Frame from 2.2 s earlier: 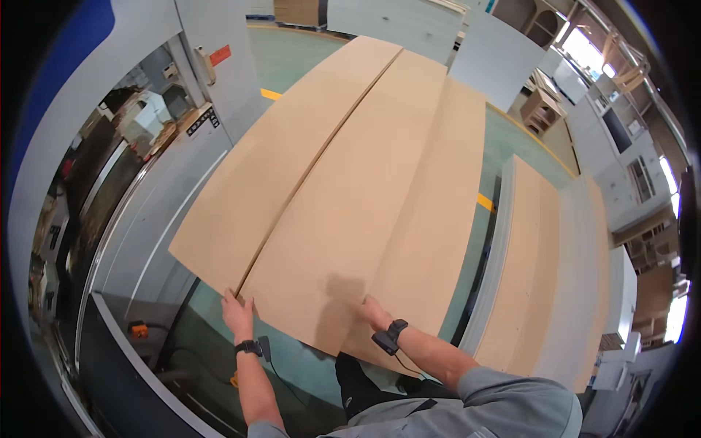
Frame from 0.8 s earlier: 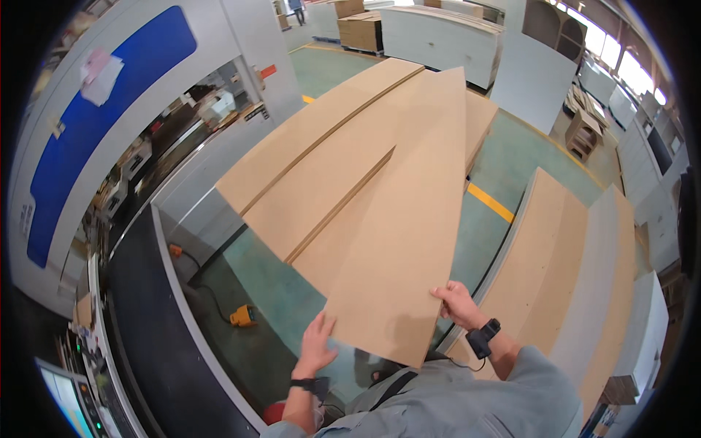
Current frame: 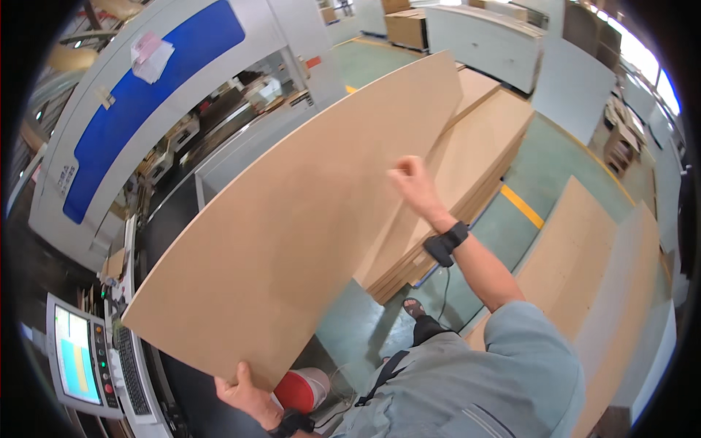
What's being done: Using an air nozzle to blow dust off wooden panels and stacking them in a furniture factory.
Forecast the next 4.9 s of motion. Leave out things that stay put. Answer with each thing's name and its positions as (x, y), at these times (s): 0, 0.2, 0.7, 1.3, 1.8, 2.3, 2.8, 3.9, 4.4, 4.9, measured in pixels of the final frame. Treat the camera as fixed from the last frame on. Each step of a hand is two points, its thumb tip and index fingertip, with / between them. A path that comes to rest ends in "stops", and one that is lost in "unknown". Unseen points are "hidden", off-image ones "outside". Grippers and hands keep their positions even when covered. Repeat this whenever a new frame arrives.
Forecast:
long tan wooden board: (301, 219) (319, 217) (330, 248) (276, 303) (232, 324) (195, 300) (198, 311) (173, 296) (174, 290) (175, 323)
left hand: (240, 362)/(230, 353) (232, 369)/(231, 365) (247, 400)/(255, 401) outside outside outside (234, 402)/(221, 418) (209, 371)/(196, 386) (207, 362)/(195, 376) (200, 364)/(193, 373)
right hand: (393, 172)/(401, 170) (436, 162)/(432, 177) (428, 163)/(418, 169) (323, 202)/(315, 209) (235, 249)/(234, 250) (192, 247)/(193, 248) (185, 239)/(190, 234) (178, 264)/(166, 263) (179, 256)/(167, 257) (173, 259)/(164, 260)

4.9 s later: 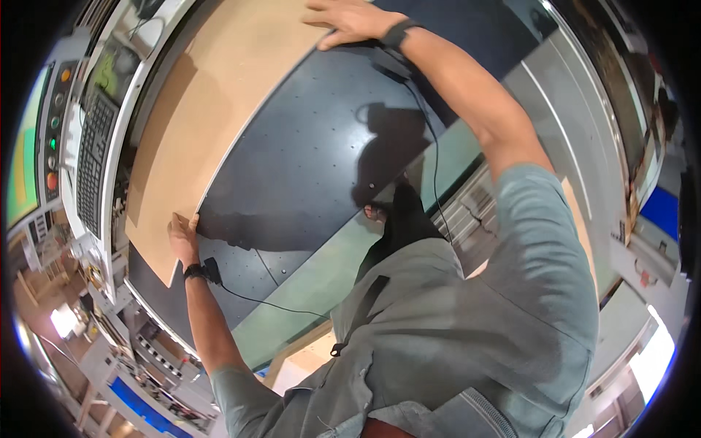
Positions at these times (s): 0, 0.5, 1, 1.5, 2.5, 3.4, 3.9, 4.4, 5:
long tan wooden board: (219, 93) (238, 77) (234, 72) (213, 104) (170, 178) (170, 178) hidden hidden hidden
left hand: (198, 216)/(181, 215) (201, 217)/(183, 211) (205, 211)/(184, 207) (206, 210)/(186, 209) (350, 340)/(350, 339) (290, 386)/(290, 382) (236, 408)/(236, 405) (222, 407)/(222, 405) (216, 409)/(217, 407)
right hand: (326, 43)/(312, 15) (326, 48)/(311, 24) (334, 42)/(315, 18) (333, 43)/(317, 16) (279, 373)/(279, 369) (242, 408)/(245, 406) (229, 405)/(232, 403) (219, 407)/(222, 405) (206, 405)/(208, 405)

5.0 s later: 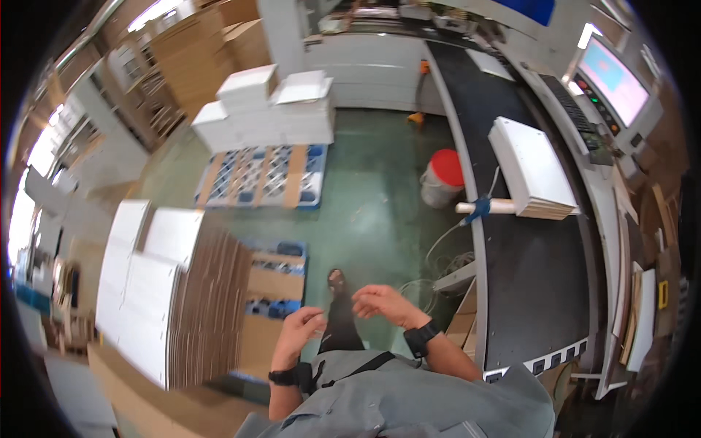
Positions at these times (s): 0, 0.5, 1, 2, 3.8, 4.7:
plain white grooved panel: (301, 88) (301, 88) (301, 88) (297, 86) (434, 44) (460, 34)
white panel with drilled holes: (489, 64) (489, 64) (489, 64) (489, 64) (482, 69) (482, 80)
left hand: (319, 318)/(321, 313) (303, 166)/(305, 169) (318, 121)/(318, 124) (288, 111)/(278, 112) (419, 45)/(418, 50) (449, 58)/(459, 53)
right hand: (361, 297)/(354, 300) (360, 165)/(354, 171) (371, 111)/(368, 114) (318, 104)/(322, 108) (469, 81)/(482, 79) (461, 91)/(477, 92)

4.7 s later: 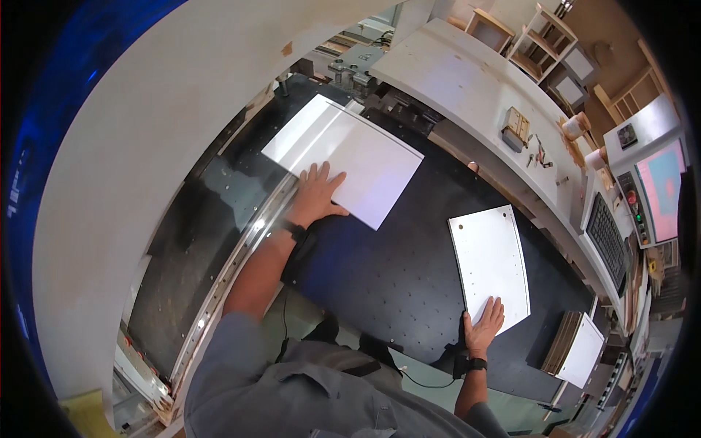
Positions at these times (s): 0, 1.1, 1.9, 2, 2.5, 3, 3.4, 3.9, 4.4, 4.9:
plain white grooved panel: (345, 157) hidden (355, 124) (360, 124) (359, 121) (409, 152) stops
white panel with drilled holes: (491, 268) (485, 269) (483, 274) (487, 273) (483, 309) (465, 345) (471, 368) (528, 393) (546, 346) (549, 339)
right hand: (467, 315)/(493, 299) (472, 314)/(496, 300) (454, 324)/(483, 311) (452, 323)/(481, 311) (434, 337)/(467, 326) (446, 377)/(446, 377) (449, 416)/(452, 406) (527, 428)/(524, 419) (545, 413)/(548, 413) (552, 404)/(554, 399)

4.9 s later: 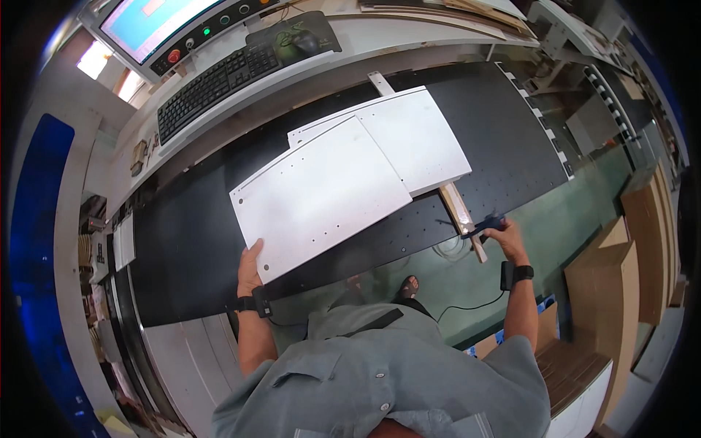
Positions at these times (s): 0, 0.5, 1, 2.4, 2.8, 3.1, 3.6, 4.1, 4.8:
white panel with drilled holes: (318, 197) (319, 196) (297, 194) (273, 204) (264, 216) (259, 218) (252, 214) (250, 217) (254, 213)
blue air nozzle gun: (489, 226) (478, 114) (326, 146) (238, 151) (253, 154) (314, 112) (259, 242) (277, 238) (291, 233)
left hand: (261, 240)/(265, 236) (260, 236)/(266, 231) (257, 228)/(265, 222) (246, 237)/(255, 229) (229, 251)/(238, 245) (220, 254)/(229, 249) (210, 242)/(227, 240) stops
right hand: (489, 231)/(491, 221) (489, 128)/(492, 109) (342, 153)/(338, 135) (241, 156)/(236, 143) (260, 156)/(257, 141) (321, 118)/(318, 98) (267, 242)/(263, 229) (284, 247)/(282, 232) (298, 240)/(295, 225)

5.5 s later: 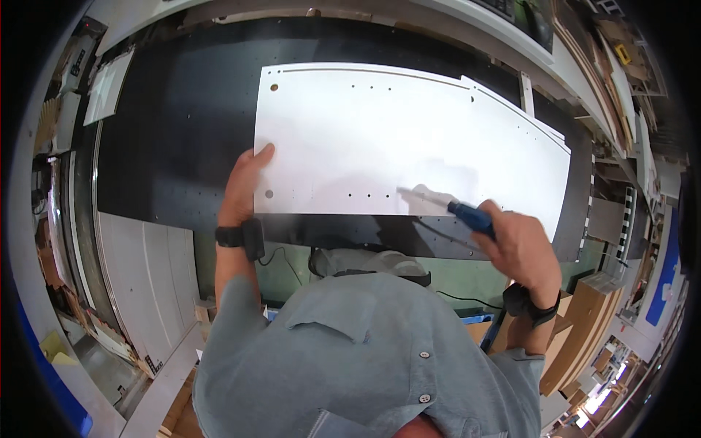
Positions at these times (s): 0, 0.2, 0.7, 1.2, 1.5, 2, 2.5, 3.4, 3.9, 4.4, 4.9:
white panel with drilled holes: (361, 140) (369, 139) (461, 152) (512, 167) (520, 171) (517, 177) (510, 168) (513, 172) (536, 185) (519, 170) (501, 156)
blue air nozzle gun: (469, 216) (517, 134) (543, 256) (519, 274) stops
left hand: (273, 144)/(284, 148) (279, 147)/(286, 147) (368, 136)/(370, 131) (435, 129)/(430, 121) (444, 139)/(439, 122) (516, 111)/(513, 82) (522, 126)/(514, 116) (474, 106)/(461, 99) (463, 62)/(449, 44) (442, 117)/(437, 121) (453, 153)/(435, 108)
right hand: (481, 232)/(489, 214) (506, 160)/(518, 149) (529, 269)/(533, 254) (510, 279)/(514, 268) (515, 280)/(524, 269) (521, 234)/(514, 229) (529, 199)/(523, 210) (496, 200)/(472, 201) (519, 264)/(508, 242) (610, 217)/(594, 205) (548, 256)/(543, 241)

